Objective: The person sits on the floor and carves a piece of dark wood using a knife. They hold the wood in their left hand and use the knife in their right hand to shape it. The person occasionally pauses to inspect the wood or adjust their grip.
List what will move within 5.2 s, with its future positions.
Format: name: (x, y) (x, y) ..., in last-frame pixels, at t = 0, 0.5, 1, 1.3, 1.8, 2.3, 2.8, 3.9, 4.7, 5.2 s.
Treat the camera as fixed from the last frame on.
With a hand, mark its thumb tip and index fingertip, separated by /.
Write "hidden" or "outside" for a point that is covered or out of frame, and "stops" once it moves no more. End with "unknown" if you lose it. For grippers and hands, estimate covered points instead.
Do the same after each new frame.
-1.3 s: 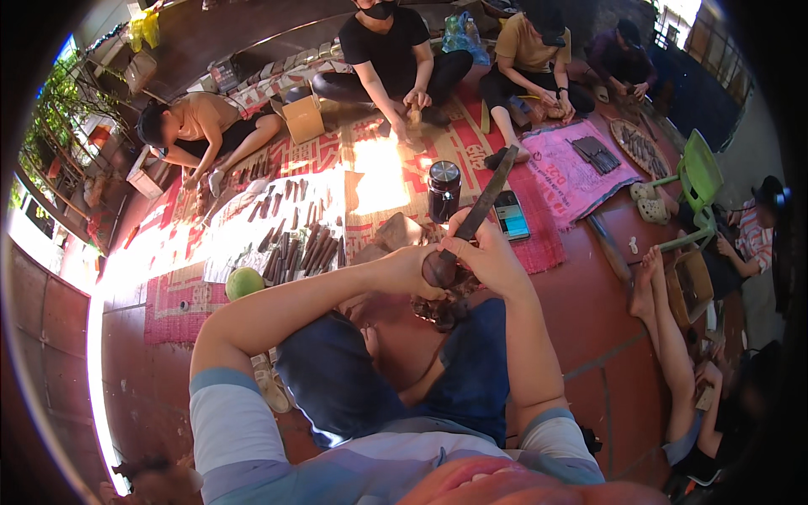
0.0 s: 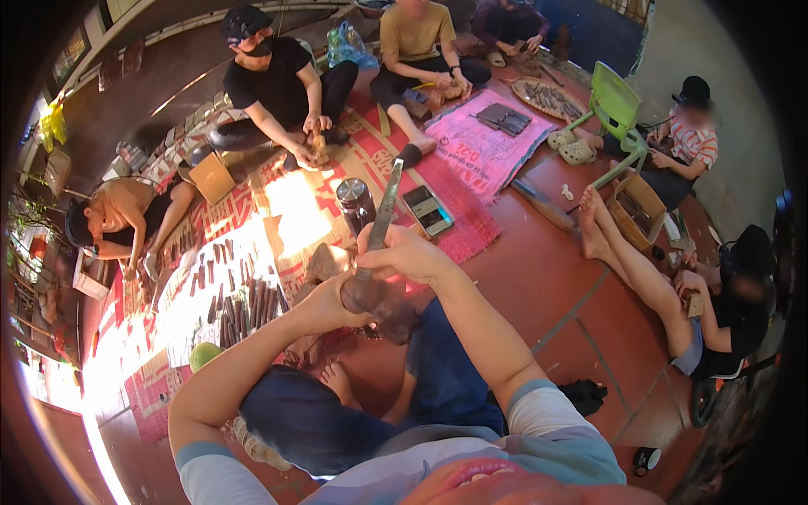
long flat metal carving knife: (384, 212) (359, 218) (345, 214) (352, 207) (348, 221) (362, 228) (356, 222) (408, 225) (402, 220) (409, 218)
left hand: (369, 321)/(371, 281) (371, 323)/(375, 283) (370, 322)/(371, 290) (375, 318)/(375, 288) (375, 321)/(374, 292) (370, 324)/(376, 289) (373, 325)/(378, 291) (376, 319)/(379, 273) (376, 318)/(378, 274) (387, 319)/(391, 279)
right hand: (357, 268)/(359, 260) (347, 273)/(348, 265) (341, 281)/(342, 272) (346, 264)/(348, 254) (342, 270)/(345, 261) (348, 271)/(350, 263) (348, 271)/(353, 264) (372, 259)/(380, 256) (370, 271)/(370, 262) (378, 260)/(380, 253)

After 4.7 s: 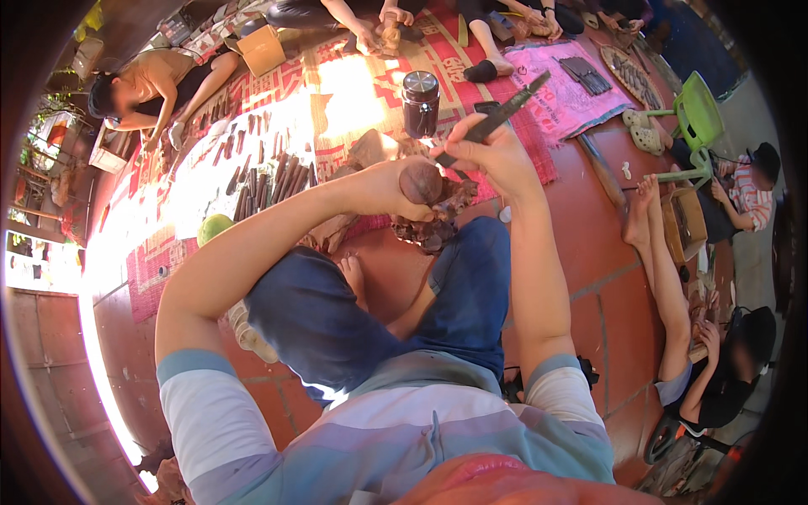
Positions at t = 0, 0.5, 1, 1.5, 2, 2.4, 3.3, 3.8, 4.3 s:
long flat metal carving knife: (494, 119) (498, 121) (462, 136) (518, 124) (504, 259) (500, 286) (458, 255) (463, 242) (457, 252)
left hand: (429, 216)/(442, 171) (438, 221)/(452, 181) (434, 218)/(449, 182) (422, 214)/(429, 173) (434, 164)/(428, 174) (417, 190)/(437, 168) (425, 206)/(438, 186) (431, 205)/(439, 187) (438, 205)/(440, 188)
right hand: (442, 161)/(445, 152) (449, 155)/(454, 148) (443, 159)/(445, 153) (478, 134)/(477, 126) (488, 257)/(487, 249) (480, 280)/(486, 274) (450, 246)/(456, 244) (451, 239)/(457, 239) (445, 246)/(451, 245)

